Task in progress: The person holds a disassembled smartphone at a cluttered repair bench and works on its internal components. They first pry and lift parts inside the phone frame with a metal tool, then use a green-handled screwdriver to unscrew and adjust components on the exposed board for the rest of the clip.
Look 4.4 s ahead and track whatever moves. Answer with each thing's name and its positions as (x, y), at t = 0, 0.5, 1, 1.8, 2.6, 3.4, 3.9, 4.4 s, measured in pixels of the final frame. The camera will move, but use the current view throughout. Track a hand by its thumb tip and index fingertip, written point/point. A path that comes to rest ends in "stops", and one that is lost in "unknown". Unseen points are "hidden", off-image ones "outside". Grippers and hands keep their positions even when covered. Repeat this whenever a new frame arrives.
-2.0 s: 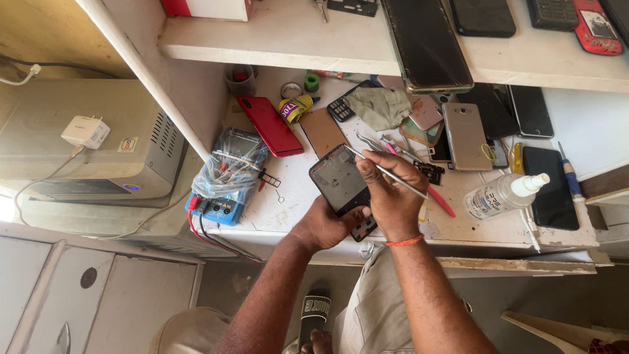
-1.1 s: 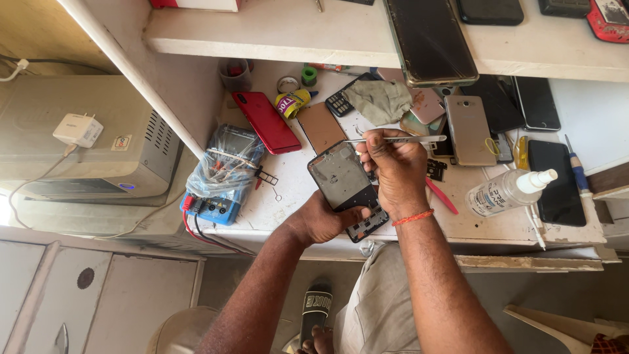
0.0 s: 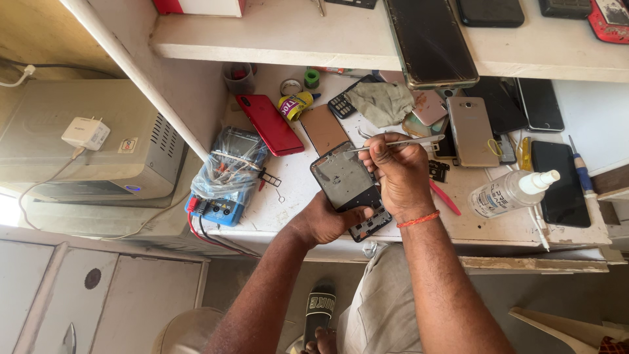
disassembled smartphone frame: (350, 191) (319, 180) (312, 178) (345, 190) (350, 193) stops
thin metal pry tool: (397, 144) (400, 161) (399, 166) (388, 167) (403, 156) (402, 153) (401, 154) (410, 158)
left hand: (371, 215)/(364, 200) (338, 182)/(345, 165) (329, 174)/(339, 158) (367, 209)/(366, 198) (369, 215)/(370, 196) (370, 219)/(370, 202) stops
right hand: (376, 145)/(371, 145) (374, 157)/(373, 153) (376, 161)/(372, 161) (364, 160)/(368, 150) (379, 151)/(378, 146) (379, 150)/(378, 149) (376, 151)/(375, 149) (380, 152)/(384, 148)

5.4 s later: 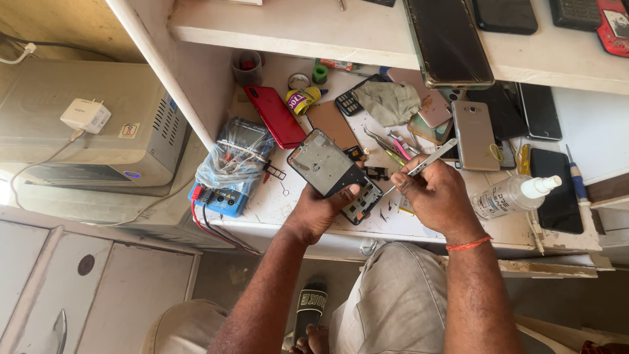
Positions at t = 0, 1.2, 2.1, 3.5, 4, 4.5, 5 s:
disassembled smartphone frame: (334, 176) (319, 170) (324, 171) (328, 172) (322, 167) (310, 166) (315, 165)
thin metal pry tool: (419, 168) (390, 186) (427, 163) (407, 163) (390, 173) (395, 183) (398, 183)
left hand: (358, 187)/(358, 166) (341, 174)/(341, 151) (351, 179)/(348, 154) (355, 180)/(351, 158) (345, 170)/(344, 150) (325, 163)/(325, 143) (333, 164)/(332, 144)
right hand: (395, 177)/(404, 178) (374, 196)/(378, 200) (397, 165)/(401, 169) (382, 171)/(392, 175) (365, 181)/(375, 183) (369, 187)/(370, 187) (372, 186)/(374, 188)

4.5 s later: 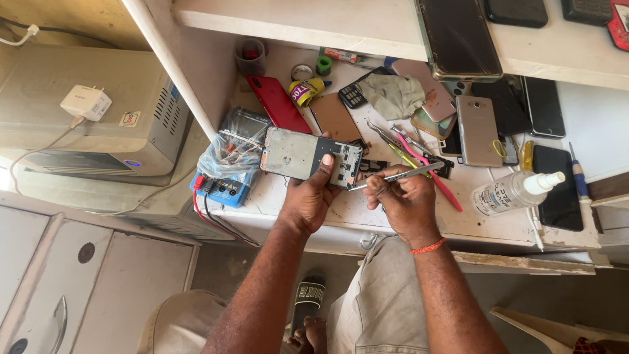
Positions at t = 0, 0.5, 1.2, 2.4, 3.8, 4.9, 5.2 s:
thin metal pry tool: (397, 177) (400, 177) (389, 176) (399, 174) (373, 183) (395, 179) (379, 181)
right hand: (370, 180)/(371, 181) (374, 179)/(375, 182) (365, 179)/(364, 181) (375, 177)/(374, 180) (341, 184)/(343, 181) (367, 182)/(371, 179) (351, 184)/(351, 178)

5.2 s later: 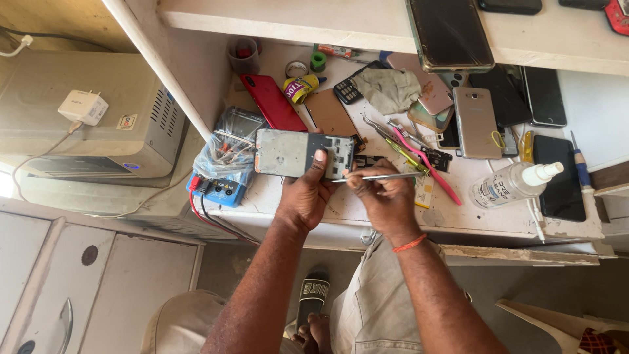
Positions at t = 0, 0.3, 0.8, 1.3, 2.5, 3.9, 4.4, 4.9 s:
disassembled smartphone frame: (305, 155) (306, 155) (307, 155) (333, 152) (313, 156) (308, 154) stops
thin metal pry tool: (377, 177) (369, 179) (369, 177) (401, 161) (404, 169) (385, 183) stops
left hand: (321, 153)/(320, 133) (325, 151)/(324, 132) (325, 150)/(331, 135) (294, 157)/(326, 139) (320, 150)/(328, 137) (313, 144)/(319, 129) stops
right hand: (349, 181)/(349, 175) (337, 182)/(339, 177) (343, 177)/(341, 173) (381, 157)/(379, 158) (380, 166)/(386, 151) (367, 171)/(368, 164) stops

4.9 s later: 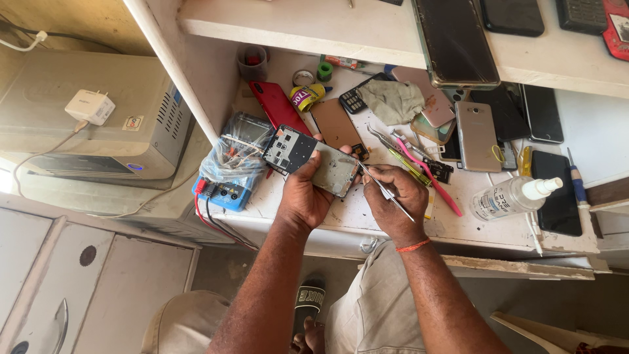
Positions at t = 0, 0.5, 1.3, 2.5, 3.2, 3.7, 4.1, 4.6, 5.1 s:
disassembled smartphone frame: (312, 161) (310, 162) (320, 165) (328, 168) (331, 170) (333, 173) (336, 174) (343, 178) (341, 177)
thin metal pry tool: (385, 190) (384, 190) (376, 188) (371, 184) (370, 177) (369, 169) (389, 173) (376, 176) (396, 180)
left hand: (315, 152)/(322, 138) (311, 150)/(320, 138) (331, 158)/(339, 151) (339, 163)/(347, 157) (342, 165)/(347, 160) (342, 167)/(349, 160) (345, 171)/(355, 164) (350, 178)/(358, 176) (350, 172)/(356, 170)
right hand: (368, 178)/(371, 172) (368, 179)/(370, 170) (360, 176)/(365, 172) (355, 173)/(361, 168) (351, 163)/(356, 157) (350, 154)/(356, 149) (371, 146)/(368, 135) (360, 146)/(365, 149) (389, 145)/(390, 153)

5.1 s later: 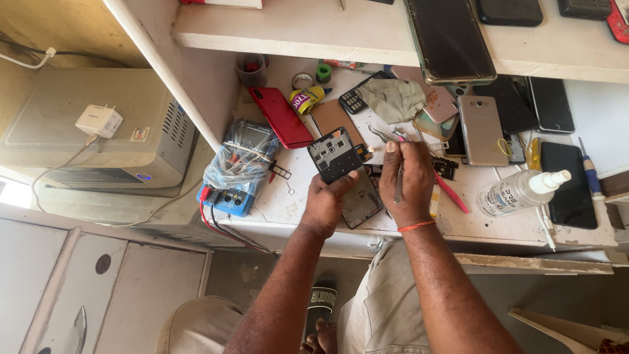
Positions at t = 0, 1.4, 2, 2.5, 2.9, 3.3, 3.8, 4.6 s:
thin metal pry tool: (400, 179) (390, 185) (390, 189) (401, 184) (393, 175) (402, 181) (398, 177) (386, 174)
right hand: (391, 144)/(393, 152) (366, 163)/(363, 153) (363, 163)/(367, 160) (385, 149)/(382, 155) (362, 155)/(363, 165) (372, 176)/(368, 163) (365, 167)/(363, 162) (364, 144)/(373, 168)

